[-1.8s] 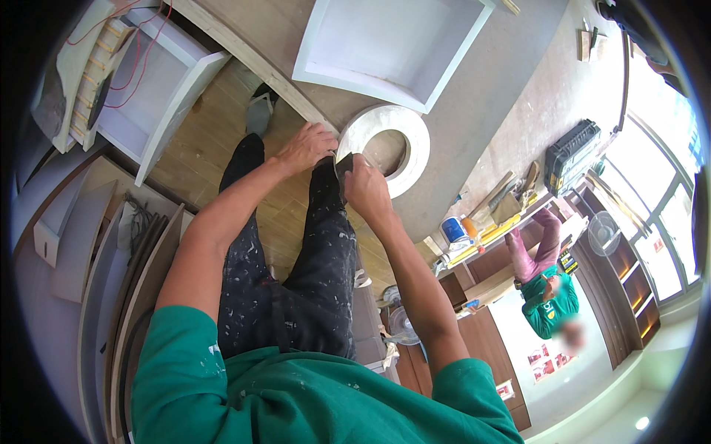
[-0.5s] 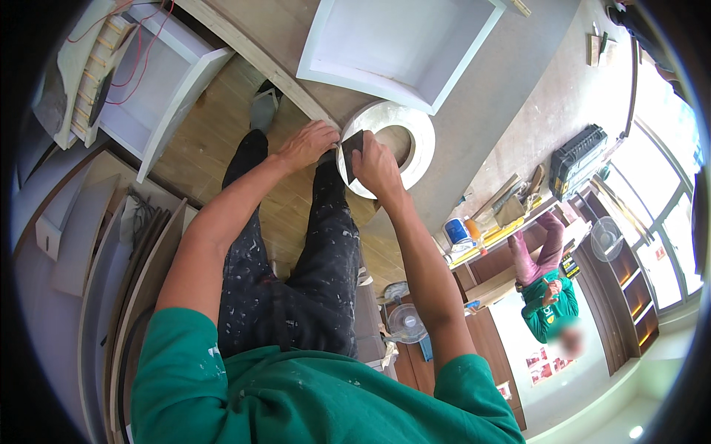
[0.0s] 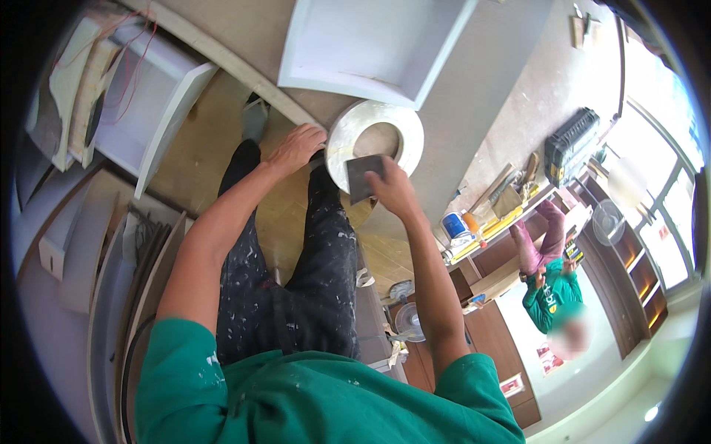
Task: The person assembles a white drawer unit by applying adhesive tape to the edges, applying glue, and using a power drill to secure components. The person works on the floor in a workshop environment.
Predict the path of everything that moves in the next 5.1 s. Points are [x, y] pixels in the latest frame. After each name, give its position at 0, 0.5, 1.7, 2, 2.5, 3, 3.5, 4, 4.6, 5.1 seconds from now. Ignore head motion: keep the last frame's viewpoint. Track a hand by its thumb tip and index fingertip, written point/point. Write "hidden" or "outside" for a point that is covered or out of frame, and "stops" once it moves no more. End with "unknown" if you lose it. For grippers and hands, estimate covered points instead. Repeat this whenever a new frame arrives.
roll of white edge banding: [375, 145] [375, 145] [402, 165] [401, 167] [420, 155] [389, 152] [424, 158] [446, 165] [452, 202] [419, 188]
flat metal scraper blade: [364, 178] [455, 180] [484, 167] stops
left hand: [320, 147]/[323, 139] [311, 148]/[319, 133] [367, 183]/[371, 178] [345, 218]/[349, 215] [400, 201]/[398, 188] [425, 175]/[418, 168] [455, 164]/[448, 153] [413, 195]/[446, 183] [384, 213]/[420, 182] [373, 181]/[399, 159]
right hand: [376, 173]/[379, 165] [453, 189]/[451, 184] [370, 155]/[364, 149] [385, 144]/[378, 140] [443, 164]/[435, 154] [416, 172]/[423, 162] [446, 180]/[447, 176] [456, 210]/[455, 209] [489, 266]/[494, 269] [508, 298]/[509, 304]

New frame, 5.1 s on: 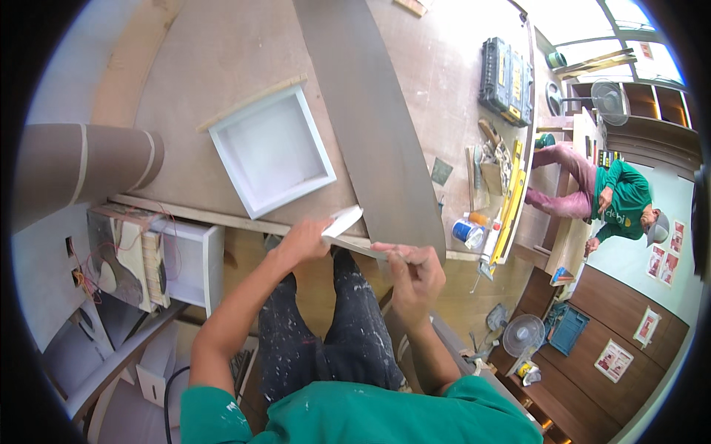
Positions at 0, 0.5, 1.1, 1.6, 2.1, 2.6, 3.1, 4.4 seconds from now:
roll of white edge banding: [329, 228] [312, 227] [324, 217] [333, 213] [327, 214] [314, 231] [221, 237] [168, 153]
black-handled scissors: hidden hidden hidden hidden [489, 152] [496, 144] [430, 151] [394, 129]
left hand: [324, 241]/[334, 219] [336, 232]/[330, 211] [330, 214]/[328, 204] [335, 218]/[332, 208] [324, 234]/[328, 208] [312, 261]/[324, 241] [207, 273]/[217, 234] [175, 167]/[191, 149]
right hand: [392, 252]/[399, 256] [407, 197]/[407, 201] [432, 165]/[429, 170] [476, 156]/[478, 161] [483, 158]/[486, 164] [500, 154]/[495, 155] [413, 166]/[418, 167] [253, 122]/[251, 112]

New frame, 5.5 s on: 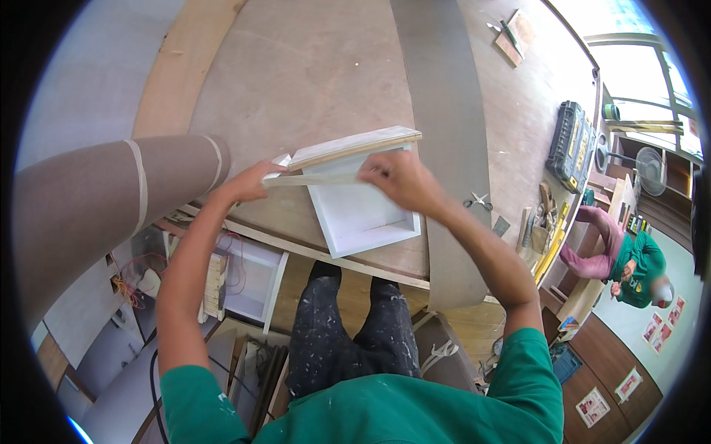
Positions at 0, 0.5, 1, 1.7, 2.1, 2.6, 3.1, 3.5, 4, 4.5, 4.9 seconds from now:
roll of white edge banding: [256, 178] [257, 189] [262, 201] [254, 196] [253, 194] [258, 190] [244, 186] [239, 188] [252, 187] stops
left hand: [263, 192]/[285, 167] [275, 207]/[266, 170] [283, 215]/[268, 168] [275, 177]/[265, 166] [273, 182]/[273, 170] [281, 176]/[275, 182] [286, 173]/[279, 173] [286, 172]/[283, 172] [279, 171]/[276, 171] [271, 174]/[268, 176] [273, 172]/[268, 174]
right hand: [362, 181]/[368, 181] [393, 168]/[397, 168] [431, 173]/[430, 174] [427, 127]/[428, 129] [423, 132]/[424, 134] [429, 133]/[430, 134] [431, 135]/[433, 134] [432, 135]/[434, 134] [433, 132]/[435, 130] stops

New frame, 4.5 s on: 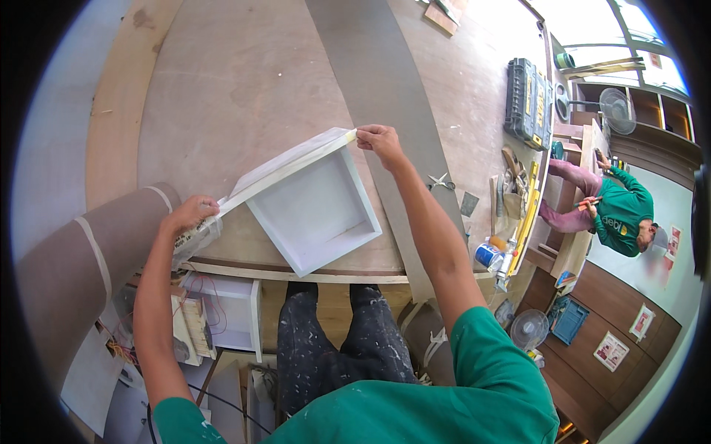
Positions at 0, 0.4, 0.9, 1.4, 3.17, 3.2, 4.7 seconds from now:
roll of white edge banding: [194, 233] [197, 233] [204, 232] [203, 232] [228, 258] [232, 260] [239, 302]
black-handled scissors: [441, 182] [441, 182] [441, 182] [441, 182] [436, 189] [436, 189] [305, 318]
left hand: [217, 210]/[215, 212] [218, 208]/[214, 210] [225, 207]/[221, 209] [224, 208]/[223, 207] [235, 275]/[233, 274] [238, 275]/[235, 275] [263, 312]/[265, 311]
right hand: [369, 125]/[371, 121] [371, 125]/[374, 122] [370, 124]/[372, 119] [369, 125]/[371, 119] [441, 190]/[445, 186] [440, 190]/[444, 185] [303, 339]/[292, 320]

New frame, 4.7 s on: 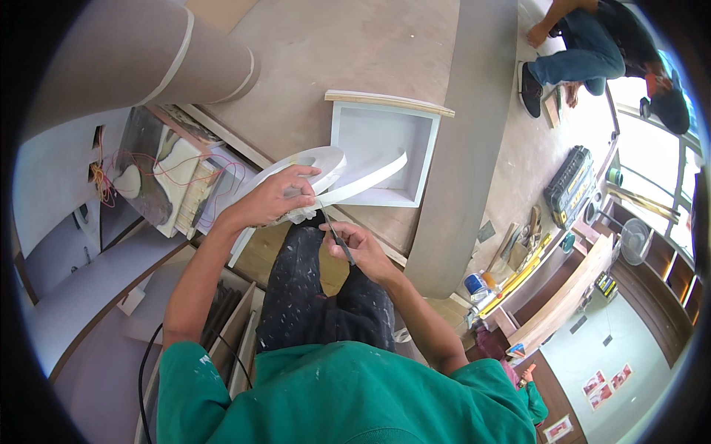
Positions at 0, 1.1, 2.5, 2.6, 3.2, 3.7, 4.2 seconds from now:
roll of white edge banding: [291, 180] [277, 171] [266, 127] [265, 114] [286, 86] [294, 108] [312, 67]
black-handled scissors: [336, 234] [324, 219] [374, 215] [391, 225] [394, 281] [396, 282] [410, 291]
short white edge banding strip: [367, 182] [360, 173] [372, 146] stops
left hand: [312, 202]/[309, 204] [301, 191]/[301, 190] [276, 136]/[276, 139] [274, 128]/[275, 126] [299, 112]/[303, 72] [311, 135]/[304, 95] [301, 93]/[324, 60]
right hand: [329, 252]/[323, 230] [315, 232]/[313, 215] [356, 222]/[367, 206] [376, 227]/[384, 218] [389, 282]/[388, 281] [386, 283]/[388, 280] [399, 296]/[402, 295]

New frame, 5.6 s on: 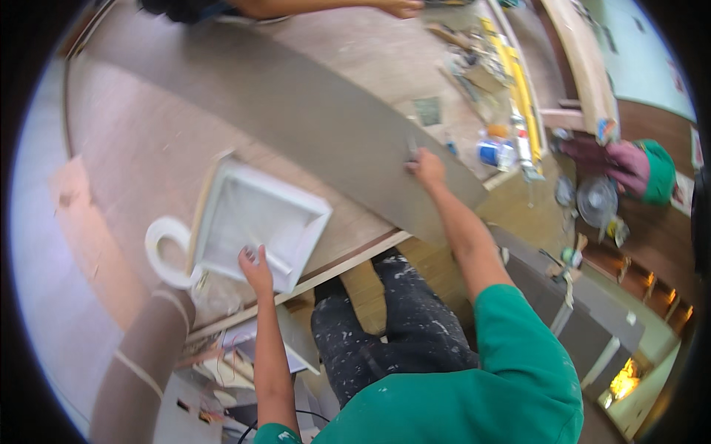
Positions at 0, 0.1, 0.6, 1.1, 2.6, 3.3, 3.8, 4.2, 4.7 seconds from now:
short white edge banding strip: [256, 235] [256, 235] [236, 240] [258, 259] [170, 244] [177, 244] [309, 281] [331, 243] [332, 244]
red-capped bottle of amber glue: hidden hidden [514, 140] [512, 129] [213, 233] [186, 217] [331, 221] [393, 238] [357, 252]
left hand: [254, 250]/[242, 250] [262, 244]/[247, 248] [243, 268]/[242, 267] [268, 306]/[267, 297] [191, 277]/[192, 262] [193, 268]/[197, 255] [287, 300]/[294, 289] [320, 276]/[321, 267] [311, 273]/[309, 266]
right hand: [406, 163]/[413, 157] [400, 168]/[405, 162] [498, 128]/[505, 129] [510, 116]/[513, 115] [224, 248]/[221, 216] [188, 220]/[190, 192] [366, 200]/[348, 191] [405, 230]/[402, 217] [355, 257]/[359, 241]

